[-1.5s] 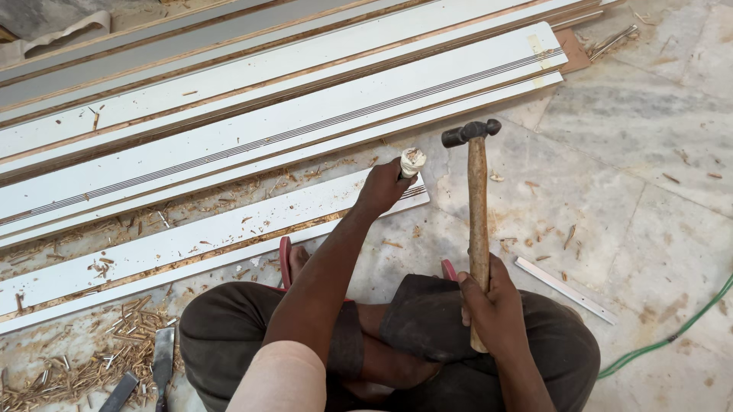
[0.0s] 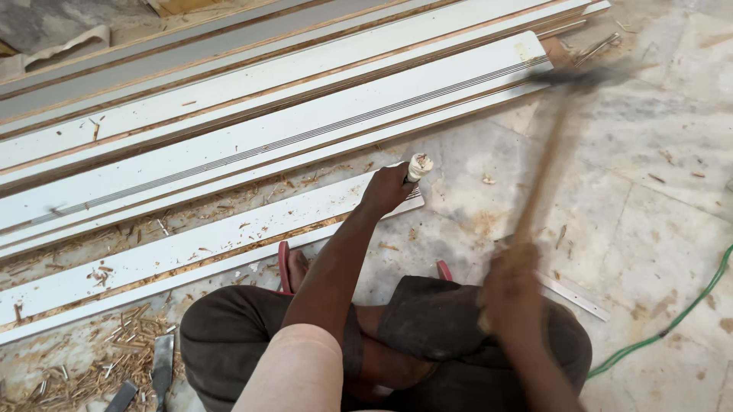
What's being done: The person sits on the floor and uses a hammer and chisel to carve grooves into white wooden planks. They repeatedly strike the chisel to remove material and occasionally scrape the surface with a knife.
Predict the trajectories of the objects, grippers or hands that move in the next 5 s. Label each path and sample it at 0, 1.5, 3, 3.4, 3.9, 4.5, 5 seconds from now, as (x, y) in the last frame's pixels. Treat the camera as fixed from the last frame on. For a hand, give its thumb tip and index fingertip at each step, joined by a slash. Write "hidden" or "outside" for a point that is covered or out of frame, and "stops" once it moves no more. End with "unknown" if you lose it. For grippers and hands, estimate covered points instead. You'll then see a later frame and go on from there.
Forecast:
ball-peen hammer with wooden handle: (538, 183) (549, 192) (475, 227) (477, 226) (475, 231) (524, 205) (525, 197)
chisel with white-taped handle: (413, 175) (423, 180) (415, 178) (423, 180) (420, 180) (419, 181) (386, 188)
left hand: (416, 183)/(413, 175) (419, 189)/(417, 181) (414, 191)/(411, 181) (420, 192)/(419, 183) (418, 193)/(417, 181) (417, 194)/(414, 183) (380, 199)/(380, 191)
right hand: (489, 256)/(494, 252) (525, 243)/(526, 244) (471, 268)/(470, 269) (474, 256)/(478, 263) (464, 266)/(466, 269) (507, 251)/(508, 248) (506, 242)/(505, 242)

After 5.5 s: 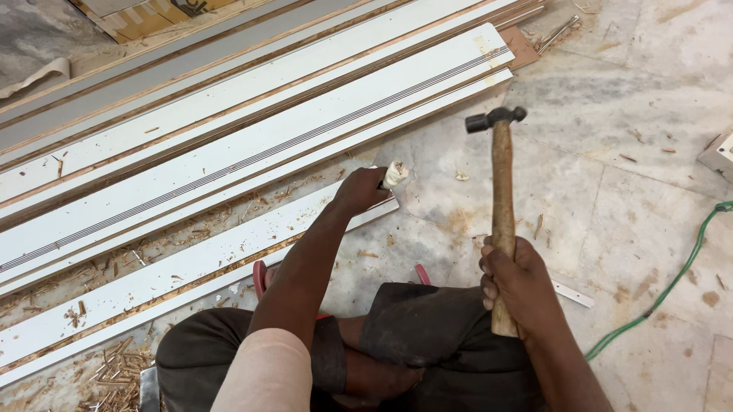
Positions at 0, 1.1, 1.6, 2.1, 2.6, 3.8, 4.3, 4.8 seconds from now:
ball-peen hammer with wooden handle: (503, 204) (454, 229) (480, 202) (464, 211) (484, 212) (463, 210) (446, 222) (481, 203)
chisel with white-taped handle: (388, 181) (392, 183) (394, 182) (370, 194) (380, 170) (388, 176) stops
left hand: (390, 194)/(387, 181) (392, 196)/(391, 184) (393, 195)/(390, 184) (367, 204)/(370, 191) (390, 181)/(383, 161) (394, 188)/(390, 171) (396, 192)/(392, 178) (395, 191)/(391, 180)
right hand: (484, 248)/(484, 247) (447, 268)/(448, 266) (471, 250)/(472, 247) (457, 254)/(458, 255) (468, 250)/(469, 249) (442, 259)/(448, 259) (442, 264)/(444, 265) (474, 252)/(475, 248)

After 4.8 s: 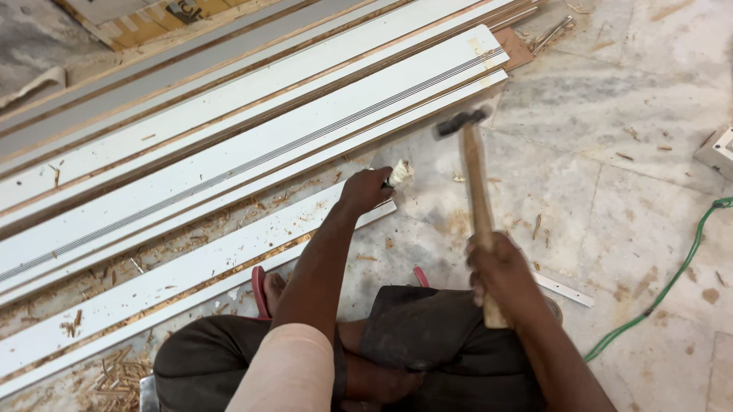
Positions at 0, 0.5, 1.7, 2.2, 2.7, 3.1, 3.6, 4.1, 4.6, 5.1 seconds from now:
ball-peen hammer with wooden handle: (479, 204) (507, 179) (444, 216) (465, 211) (478, 197) (436, 225) (449, 215) (443, 216) (467, 206) (423, 245)
chisel with white-taped handle: (392, 180) (390, 180) (351, 199) (365, 181) (368, 184) (372, 185) (371, 189) (351, 193) (362, 186) (359, 203)
left hand: (393, 193)/(389, 182) (393, 193)/(386, 181) (350, 210)/(345, 201) (372, 194)/(367, 185) (374, 198)/(366, 187) (378, 198)/(370, 190) (374, 202)/(368, 193) (356, 206)/(349, 199) (370, 198)/(363, 189) (359, 213)/(355, 204)
right hand: (473, 252)/(474, 248) (472, 234)/(480, 234) (445, 259)/(445, 257) (454, 248)/(455, 250) (465, 243)/(467, 241) (435, 270)/(436, 267) (448, 259)/(451, 259) (441, 264)/(443, 261) (457, 250)/(459, 249) (421, 277)/(421, 274)

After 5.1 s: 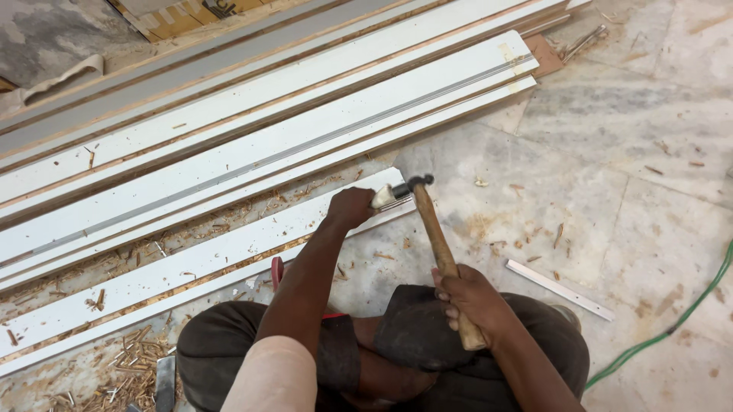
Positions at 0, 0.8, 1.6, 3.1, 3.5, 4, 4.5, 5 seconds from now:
ball-peen hammer with wooden handle: (440, 248) (467, 231) (465, 228) (492, 225) (479, 225) (502, 218) (527, 197) (566, 175)
chisel with white-taped handle: (376, 201) (402, 172) (402, 173) (413, 177) (419, 177) stops
left hand: (375, 212)/(371, 202) (412, 182)/(406, 171) (414, 180)/(405, 170) (418, 186)/(412, 177) (422, 187)/(417, 179) (421, 192)/(417, 184) stops
right hand: (436, 281)/(436, 278) (450, 266)/(452, 267) (448, 263)/(449, 262) (489, 266)/(489, 266) (467, 263)/(473, 266) (496, 258)/(498, 260) (514, 249)/(516, 248) (542, 226)/(541, 222)

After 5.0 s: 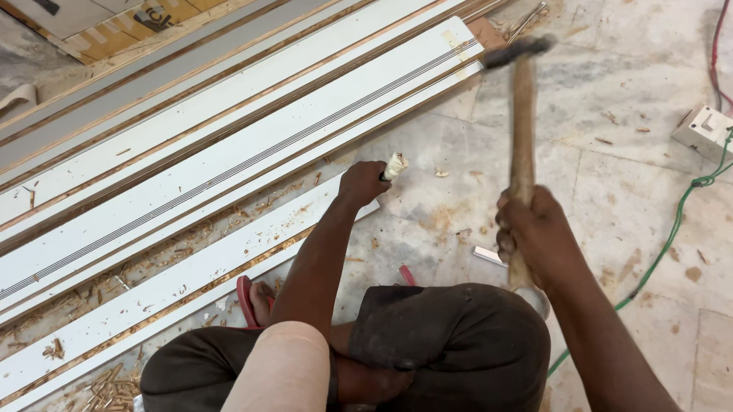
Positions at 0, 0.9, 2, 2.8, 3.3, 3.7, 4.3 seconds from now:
ball-peen hammer with wooden handle: (522, 154) (536, 156) (512, 157) (485, 183) (484, 184) (482, 196) (488, 177)
chisel with white-taped handle: (388, 174) (379, 174) (383, 172) (386, 173) (359, 179) (377, 159) (373, 166)
left hand: (390, 186)/(385, 179) (382, 184)/(377, 176) (389, 183)/(384, 176) (388, 187)/(382, 178) (362, 191)/(356, 182) (387, 170)/(379, 157) (383, 177)/(377, 163)
right hand: (505, 207)/(505, 203) (513, 203)/(515, 199) (501, 212)/(502, 210) (480, 229)/(480, 230) (473, 233)/(475, 233) (466, 233)/(467, 234) (467, 232)/(470, 226)

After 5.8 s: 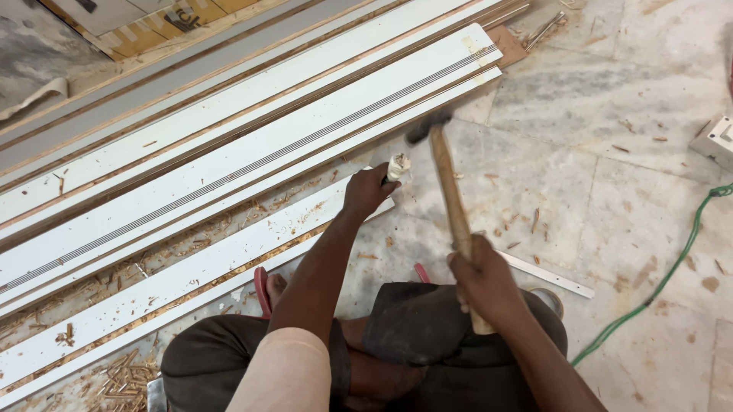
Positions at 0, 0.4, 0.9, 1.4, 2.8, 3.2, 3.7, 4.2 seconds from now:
ball-peen hammer with wooden handle: (455, 209) (464, 216) (506, 183) (504, 175) (522, 174) (518, 163) (466, 206) (456, 222)
right hand: (451, 255)/(457, 255) (460, 256)/(464, 260) (488, 238)/(489, 233) (471, 231)/(475, 234) (495, 220)/(498, 218) (479, 224)/(484, 224) (449, 244)/(456, 246) (459, 249)/(461, 254)

